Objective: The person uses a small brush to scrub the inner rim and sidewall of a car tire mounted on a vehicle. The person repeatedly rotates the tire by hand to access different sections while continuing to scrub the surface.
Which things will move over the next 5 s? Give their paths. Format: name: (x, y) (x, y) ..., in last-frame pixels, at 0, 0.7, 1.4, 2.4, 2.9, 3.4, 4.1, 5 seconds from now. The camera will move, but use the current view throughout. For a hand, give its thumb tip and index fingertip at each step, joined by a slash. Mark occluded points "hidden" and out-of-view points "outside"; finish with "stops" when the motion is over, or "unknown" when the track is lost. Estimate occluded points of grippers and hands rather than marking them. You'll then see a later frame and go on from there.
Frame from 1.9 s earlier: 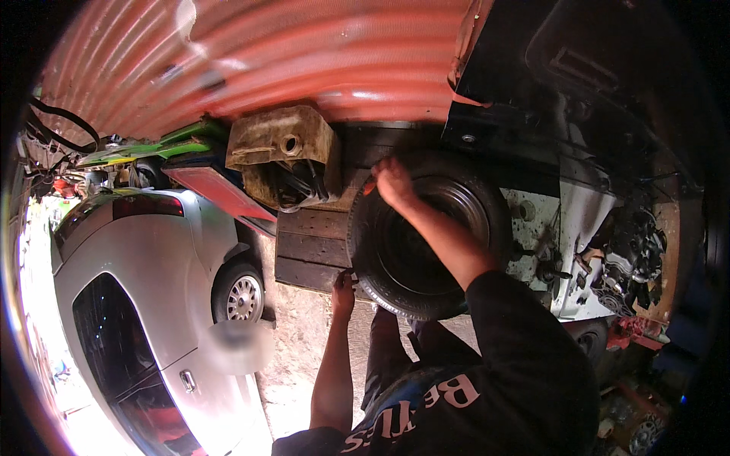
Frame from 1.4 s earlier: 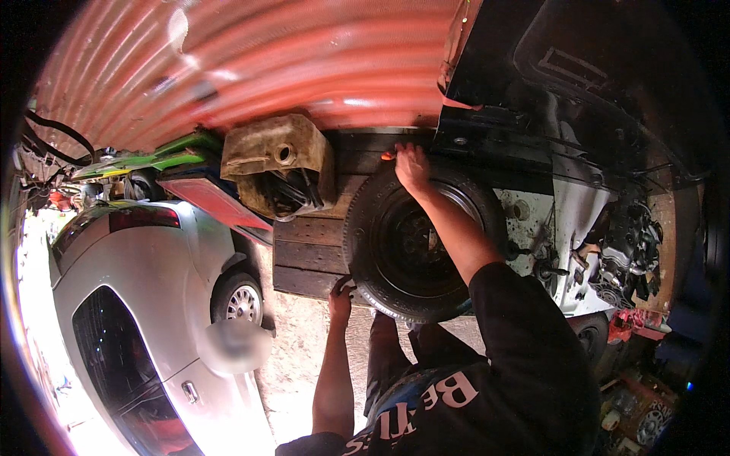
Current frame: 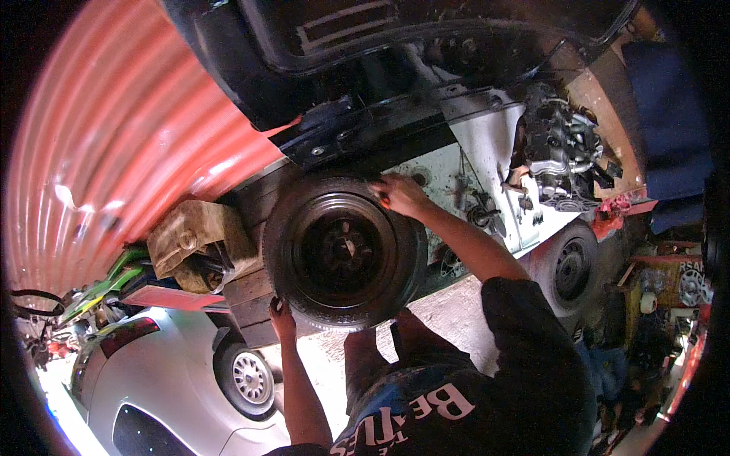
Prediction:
small brush with orange-tipped handle: (379, 193) (395, 175) (402, 195) (400, 204) (425, 259) (388, 330) (437, 298) (396, 336)
left hand: (282, 302)/(277, 297) (287, 314)/(281, 306) (290, 316)/(282, 309) (295, 309)/(286, 301) (298, 308)/(293, 300) (305, 304)/(304, 305) (301, 301)/(294, 303) (303, 296)/(295, 298)
right hand: (381, 196)/(376, 186) (394, 178)/(392, 171) (401, 199)/(401, 193) (399, 214)/(400, 205) (407, 267)/(412, 263) (386, 321)/(388, 308) (429, 295)/(427, 287) (397, 331)/(401, 321)

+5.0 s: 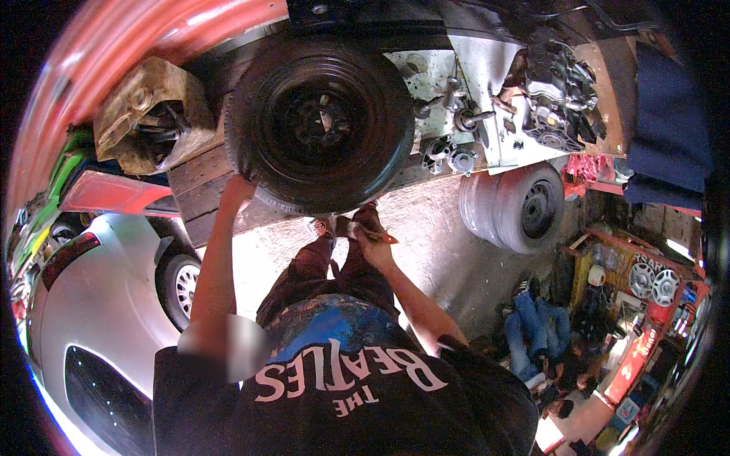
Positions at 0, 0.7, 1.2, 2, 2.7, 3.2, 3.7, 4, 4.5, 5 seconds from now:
small brush with orange-tipped handle: (363, 231) (347, 230) (391, 209) (391, 219) (328, 230) (340, 231) (255, 213) (266, 202) (298, 229) (378, 175)
left hand: (260, 176)/(250, 181) (258, 173)/(248, 178) (262, 174)/(252, 180) (262, 173)/(248, 177) (264, 174)/(251, 184) (264, 174)/(253, 184) (246, 219)/(245, 213) (251, 232)/(252, 226) (241, 216)/(240, 212) (259, 154)/(243, 143)
right hand: (364, 225)/(369, 215) (346, 224)/(346, 220) (389, 201)/(395, 196) (381, 208)/(380, 203) (329, 235)/(335, 219) (332, 226)/(333, 217) (253, 217)/(248, 204) (264, 204)/(276, 197) (302, 229)/(297, 226) (371, 174)/(369, 157)

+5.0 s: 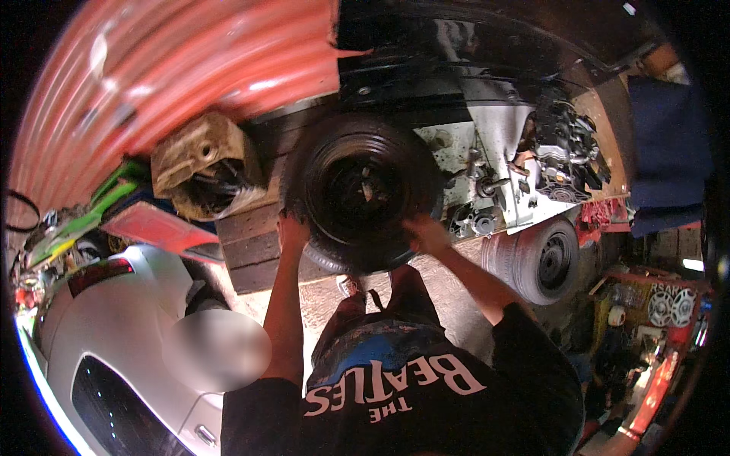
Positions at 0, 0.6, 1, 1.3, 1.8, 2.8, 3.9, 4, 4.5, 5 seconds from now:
small brush with orange-tipped handle: (413, 239) (451, 160) (451, 131) (449, 135) (443, 139) (450, 135) (455, 139) (460, 138) (476, 141) (471, 149)
left hand: (307, 216)/(292, 205) (332, 194)/(320, 180) (423, 156)/(415, 129) (435, 155)/(427, 131) (435, 152)/(425, 138) (429, 153)/(423, 141) (436, 157)/(422, 145) (434, 153)/(425, 144) (436, 152)/(426, 138) (427, 153)/(417, 130)
right hand: (407, 239)/(406, 224) (447, 161)/(451, 156) (441, 130)/(445, 128) (441, 135)/(444, 131) (439, 140)/(441, 134) (446, 134)/(449, 130) (451, 138)/(454, 134) (454, 139)/(456, 134) (465, 140)/(467, 141) (484, 150)/(474, 149)

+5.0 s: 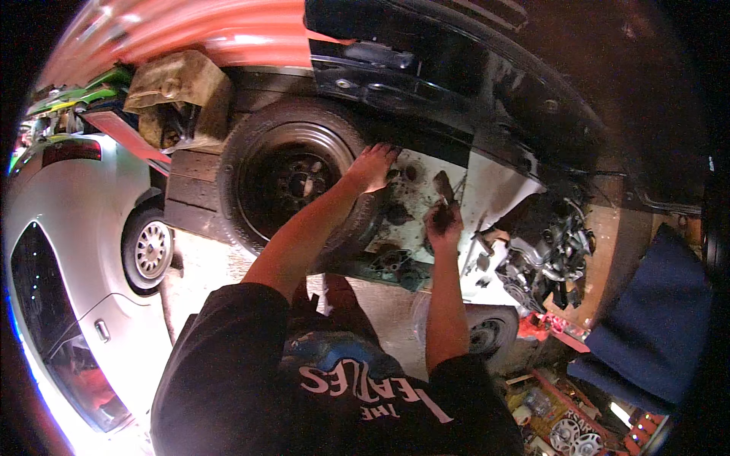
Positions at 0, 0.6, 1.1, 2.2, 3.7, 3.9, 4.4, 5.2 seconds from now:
small brush with orange-tipped handle: (445, 198) (334, 205) (230, 126) (237, 142) (295, 72) (249, 104) (260, 109) (230, 181)
left hand: (393, 179)/(397, 150) (233, 175)/(224, 158) (183, 221)/(177, 211) (191, 266)/(186, 262) (207, 171)/(205, 157) (207, 174)/(205, 160) (214, 160)/(214, 147) (211, 153)/(217, 140)
right hand: (457, 207)/(448, 200) (351, 207)/(345, 198) (229, 129)/(232, 124) (247, 139)/(246, 139) (291, 80)/(298, 78) (244, 115)/(256, 107) (269, 107)/(273, 106) (229, 180)/(231, 173)

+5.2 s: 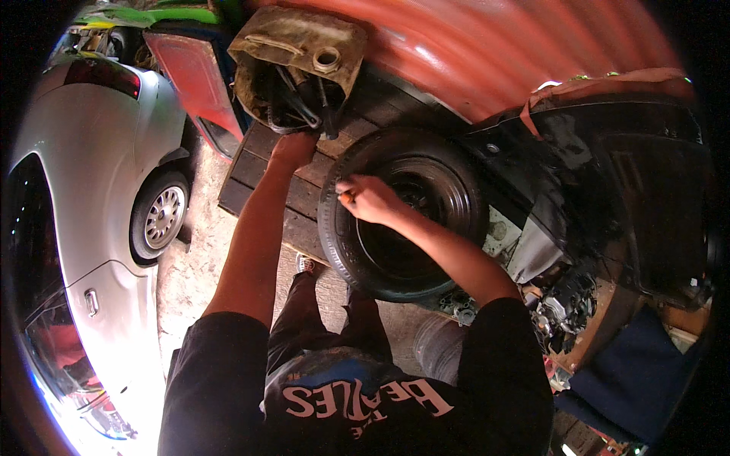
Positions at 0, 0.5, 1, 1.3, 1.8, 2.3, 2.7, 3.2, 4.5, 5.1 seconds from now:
small brush with orange-tipped handle: (344, 194) (322, 220) (312, 232) (291, 180) (288, 206) (301, 234) (314, 255) (304, 255) (326, 285) (318, 260)
left hand: (307, 147)/(315, 134) (308, 151)/(314, 142) (297, 162)/(303, 151) (283, 160)/(286, 156) (277, 159)/(281, 153) (283, 155)/(287, 151) (288, 156)/(290, 153) (285, 156)/(289, 153) (286, 162)/(289, 157) (294, 161)/(300, 153)
right hand: (344, 192)/(347, 185) (323, 219)/(323, 213) (318, 233)/(319, 225) (305, 180)/(310, 175) (300, 212)/(304, 210) (310, 237)/(313, 234) (310, 259)/(312, 251) (304, 248)/(309, 240) (323, 277)/(327, 271) (321, 258)/(319, 250)

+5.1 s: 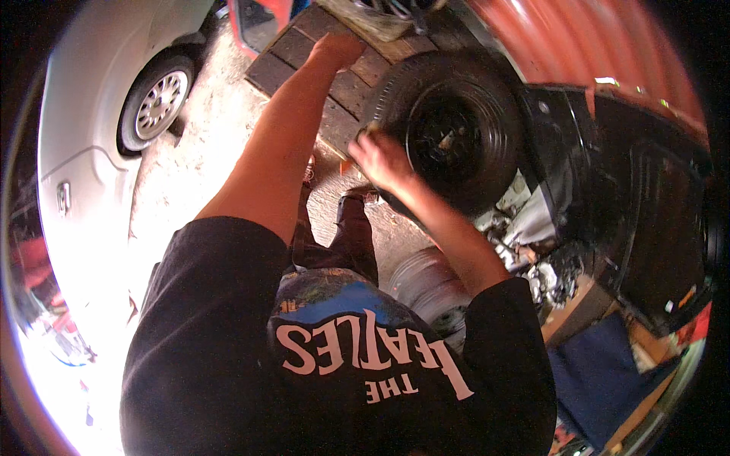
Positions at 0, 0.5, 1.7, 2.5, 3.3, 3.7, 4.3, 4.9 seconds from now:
small brush with orange-tipped handle: (356, 154) (408, 227) (406, 227) (378, 217) (492, 214) (487, 210) (478, 220) (469, 220)
left hand: (352, 53)/(359, 47) (384, 65)/(398, 56) (383, 82)/(407, 59) (384, 84)/(404, 58) (389, 96)/(383, 68) (389, 115)/(366, 76) (376, 112)/(347, 73) (377, 112)/(345, 73)
right hand: (361, 153)/(359, 144) (403, 234)/(412, 221) (407, 224)/(414, 221) (390, 215)/(391, 212) (476, 210)/(489, 212) (481, 219)/(485, 205) (475, 222)/(475, 213) (468, 221)/(471, 217)

